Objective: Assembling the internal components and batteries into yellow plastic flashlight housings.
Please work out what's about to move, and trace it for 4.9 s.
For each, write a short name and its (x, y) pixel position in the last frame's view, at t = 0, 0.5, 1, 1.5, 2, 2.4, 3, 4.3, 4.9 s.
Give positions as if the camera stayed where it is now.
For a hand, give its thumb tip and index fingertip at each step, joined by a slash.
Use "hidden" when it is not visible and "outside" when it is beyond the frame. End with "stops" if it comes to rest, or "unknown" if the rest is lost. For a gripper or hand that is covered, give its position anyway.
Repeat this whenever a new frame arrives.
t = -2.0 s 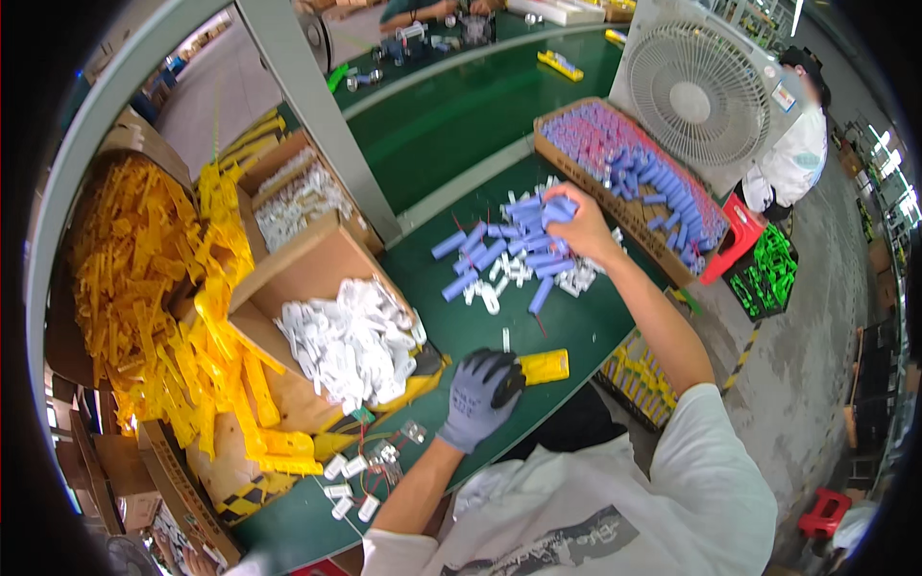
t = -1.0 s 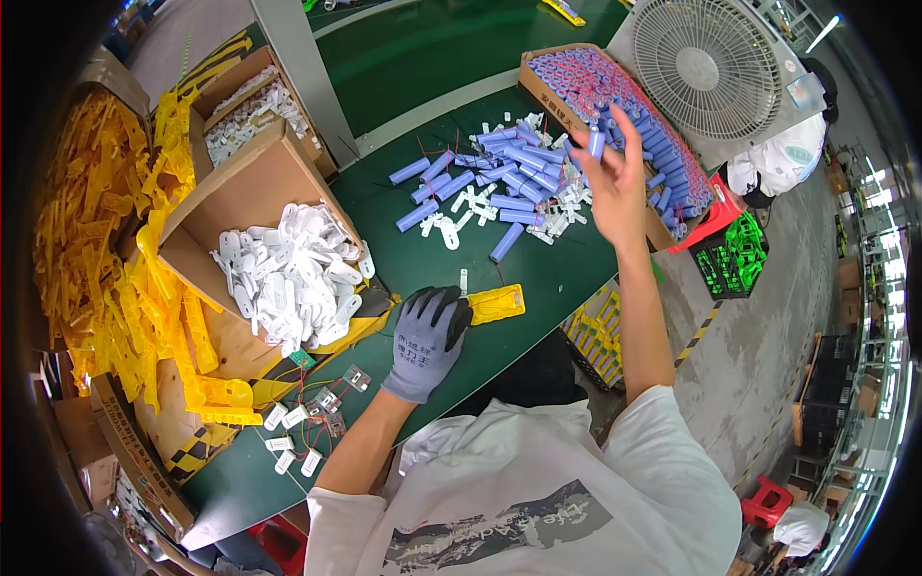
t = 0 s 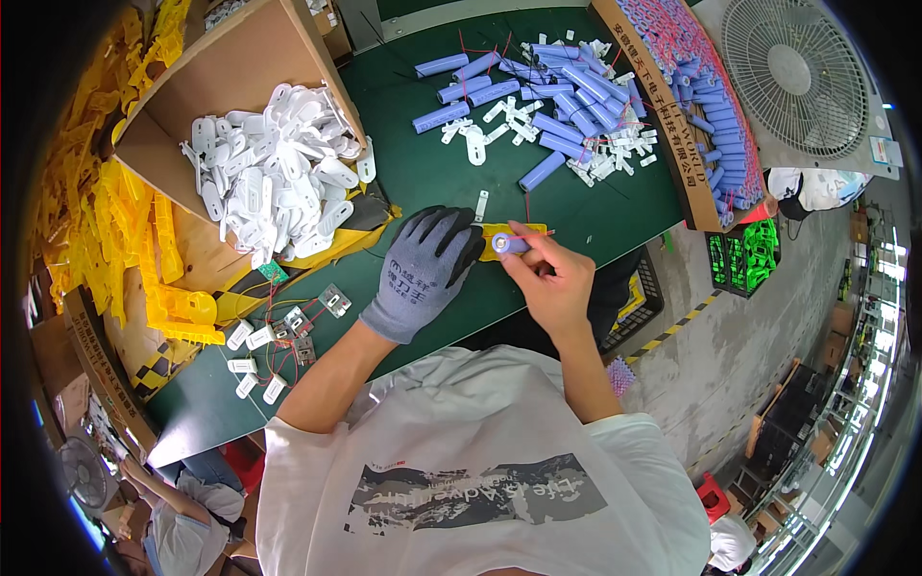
yellow flashlight housing: (491, 242) (487, 242) (487, 242) (485, 243) (486, 241) (500, 282) (484, 236) (475, 225) outside
purple battery with wires: (510, 245) (508, 245) (499, 246) (499, 243) (494, 246) (505, 286) (495, 238) (498, 227) outside
small white plastic slider: (481, 206) (481, 206) (481, 206) (481, 206) (481, 206) (483, 205) (579, 200) hidden hidden
left hand: (464, 260)/(471, 226) (467, 254)/(470, 223) (462, 257)/(470, 230) (471, 266)/(475, 222) (470, 260)/(471, 232) (485, 290)/(486, 269) (471, 251)/(472, 227) (474, 295)/(471, 272) (492, 308)/(495, 271)
right hand: (506, 256)/(512, 227) (510, 255)/(517, 234) (510, 254)/(510, 236) (504, 253)/(506, 236) (520, 250)/(520, 235) (503, 203)/(505, 190) (600, 211)/(609, 210) (527, 245)/(534, 230) outside

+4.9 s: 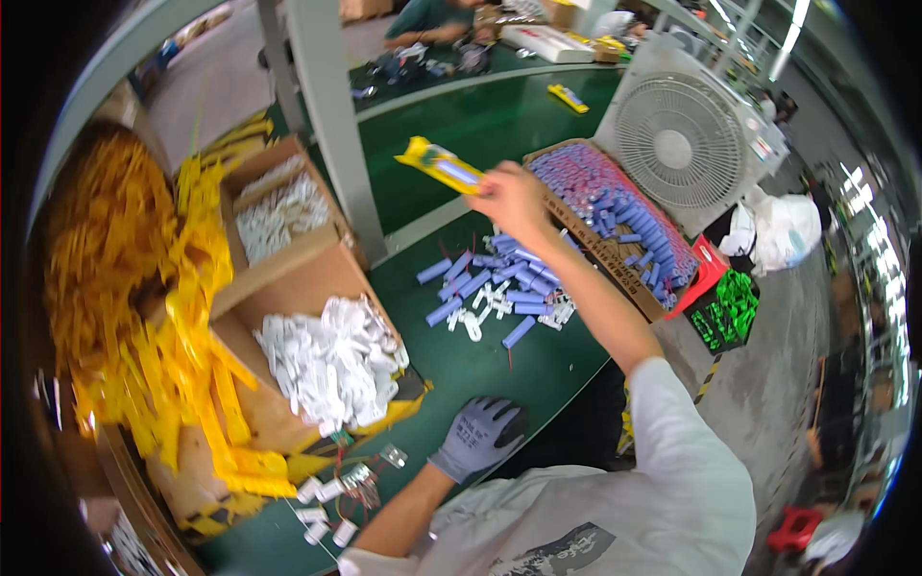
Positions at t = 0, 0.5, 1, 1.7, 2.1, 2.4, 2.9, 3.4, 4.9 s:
yellow flashlight housing: (444, 167) (421, 150) (432, 146) (432, 146) (432, 146) (432, 146) (432, 146) (432, 146) hidden
purple battery with wires: (457, 173) (422, 150) (431, 140) (431, 140) (431, 140) (431, 140) (431, 140) hidden hidden
yellow flashlight housing: hidden (261, 457) (261, 457) (261, 457) (178, 470) (247, 529) (500, 531) (485, 496) (455, 442)
green circuit board with wires and white module: (393, 456) (393, 456) (393, 456) (393, 456) (393, 456) (393, 456) (426, 444) (396, 445) (582, 349)
left hand: (522, 439)/(518, 411) (533, 434)/(530, 403) (519, 430)/(518, 402) (222, 429)/(186, 418) (178, 445)/(130, 440) (188, 547)/(170, 506) (484, 511)/(501, 474) (480, 466)/(486, 462) (422, 422)/(428, 402)
right hand: (472, 200)/(487, 195) (421, 165)/(435, 162) (529, 252)/(503, 299) (516, 403)/(514, 427) (512, 404)/(509, 424) (451, 436)/(446, 429) (431, 451)/(411, 431) (408, 462)/(389, 429) (588, 357)/(571, 332)

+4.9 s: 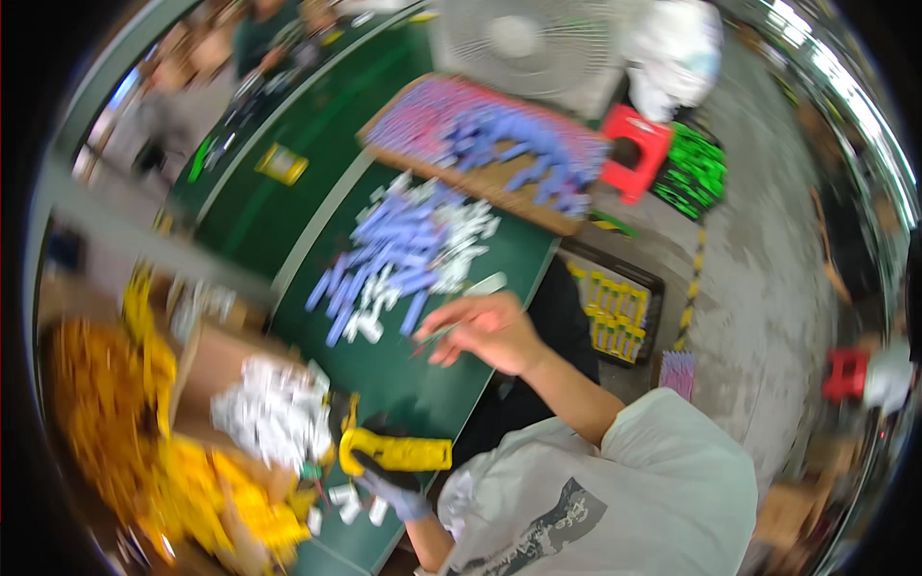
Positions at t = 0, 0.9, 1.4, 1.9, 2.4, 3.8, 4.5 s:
yellow flashlight housing: (396, 452) (412, 421) (425, 395) (430, 391) (432, 386) (433, 351) (425, 397)
green circuit board with wires and white module: (429, 340) (435, 331) (416, 388) (408, 387) (411, 385) (406, 356) (401, 389)
left hand: (354, 450)/(360, 426) (355, 397)/(376, 370) (363, 382)/(388, 361) (370, 381)/(393, 367) (367, 380)/(386, 361) (400, 373)/(388, 361) (396, 393)/(379, 374)
right hand: (455, 337)/(430, 316) (450, 321)/(448, 329) (425, 378)/(419, 375) (414, 378)/(412, 374) (417, 375)/(416, 371) (418, 348)/(422, 349) (413, 383)/(421, 382)

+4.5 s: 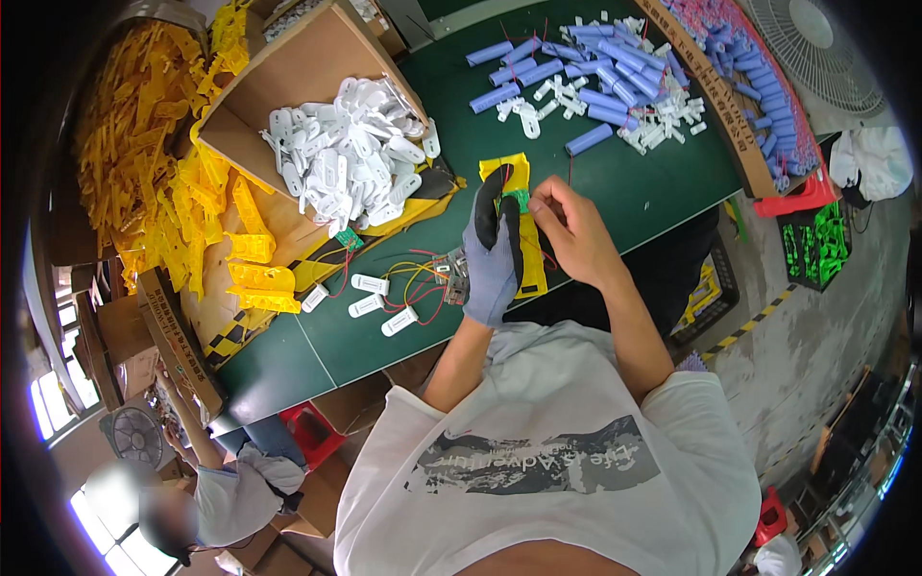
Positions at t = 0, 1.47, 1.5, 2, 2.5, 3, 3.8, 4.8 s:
yellow flashlight housing: (520, 226) (515, 211) (513, 211) (522, 212) (528, 215) (527, 215) (518, 213) (498, 247)
green circuit board with wires and white module: (517, 202) (502, 186) (500, 186) (518, 187) (525, 190) (522, 188) (495, 192) (483, 224)
left hand: (509, 202)/(500, 171) (492, 183)/(496, 171) (490, 183)/(495, 171) (503, 186)/(510, 172) (509, 188)/(511, 173) (510, 186)/(508, 171) (484, 194)/(483, 177) (481, 219)/(482, 198)
right hand: (533, 204)/(539, 209) (558, 274)/(569, 269) (559, 278)/(572, 272) (584, 276)/(596, 274) (599, 285)/(603, 271) (558, 289)/(564, 278) (561, 266)/(579, 231) (541, 175)/(549, 165)

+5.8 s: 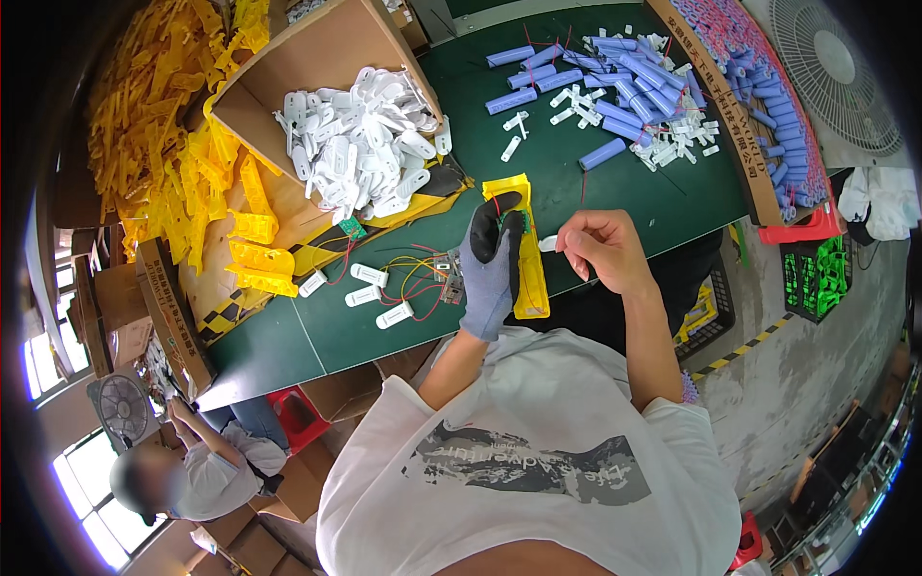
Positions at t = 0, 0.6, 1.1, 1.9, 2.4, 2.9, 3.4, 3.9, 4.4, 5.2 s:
yellow flashlight housing: (523, 248) (524, 252) (525, 254) (523, 251) (530, 242) (514, 222) (525, 237) (514, 240) (513, 243) (515, 251)
green circuit board with wires and white module: (521, 223) (522, 228) (524, 232) (521, 230) (528, 219) (506, 206) (527, 220) (513, 220) (513, 219) (520, 228)
white oval plastic cover: (550, 243) (551, 227) (539, 229) (536, 230) (548, 221) (546, 245) (547, 242) (548, 238) (561, 244) (541, 229)
left hand: (515, 218)/(512, 200) (518, 225)/(515, 206) (521, 233)/(516, 210) (516, 232)/(514, 211) (526, 220)/(528, 200) (515, 211)/(512, 187) (538, 240)/(525, 198) (523, 235)/(512, 198) (513, 228)/(511, 197) (516, 238)/(520, 208)
right hand: (559, 232)/(554, 246) (538, 229)/(539, 233) (531, 250)/(538, 215) (526, 255)/(533, 216) (543, 236)/(548, 205) (551, 214)/(553, 198) (549, 199)/(552, 193) (545, 244)/(554, 228) (552, 244)/(544, 238) (528, 243)/(537, 225)

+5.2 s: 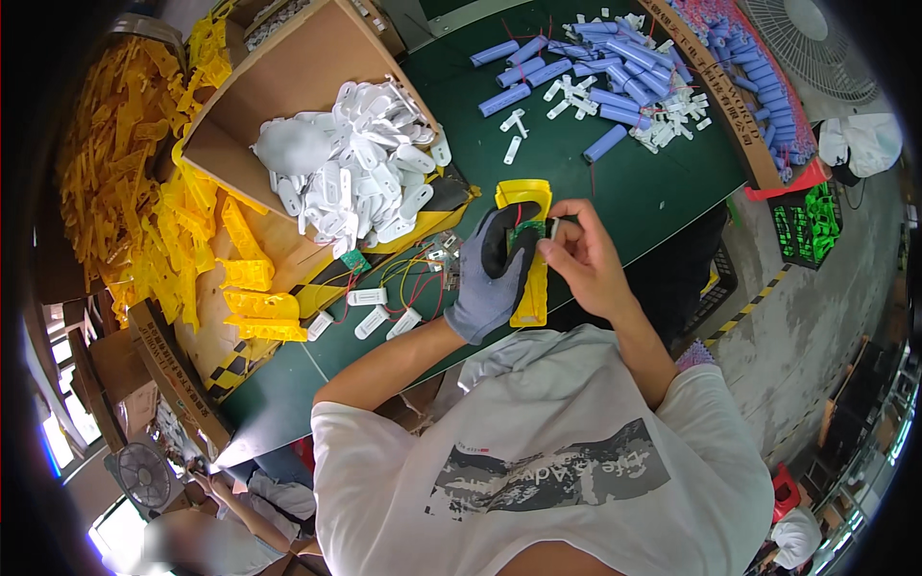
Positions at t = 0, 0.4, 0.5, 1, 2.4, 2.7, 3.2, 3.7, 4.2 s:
yellow flashlight housing: (527, 255) (523, 254) (525, 254) (523, 251) (513, 250) (519, 249) (511, 251) (495, 241) (477, 197)
green circuit board with wires and white module: (529, 230) (525, 235) (531, 235) (530, 233) (520, 227) (522, 228) (513, 228) (482, 222) (453, 172)
white oval plastic cover: (553, 229) (543, 234) (545, 235) (540, 230) (531, 225) (533, 228) (523, 228) hidden hidden
left hand: (527, 242)/(526, 210) (522, 245)/(522, 216) (526, 245)/(526, 218) (524, 240)/(519, 220) (511, 239)/(510, 221) (517, 235)/(515, 216) (507, 235)/(508, 214) (474, 232)/(460, 198) (438, 190)/(421, 140)
right hand: (541, 245)/(546, 225) (537, 255)/(532, 222) (539, 256)/(536, 217) (538, 250)/(536, 216) (530, 242)/(526, 212) (535, 247)/(531, 211) (530, 248)/(523, 215) (512, 246)/(509, 202) (528, 219)/(501, 221)

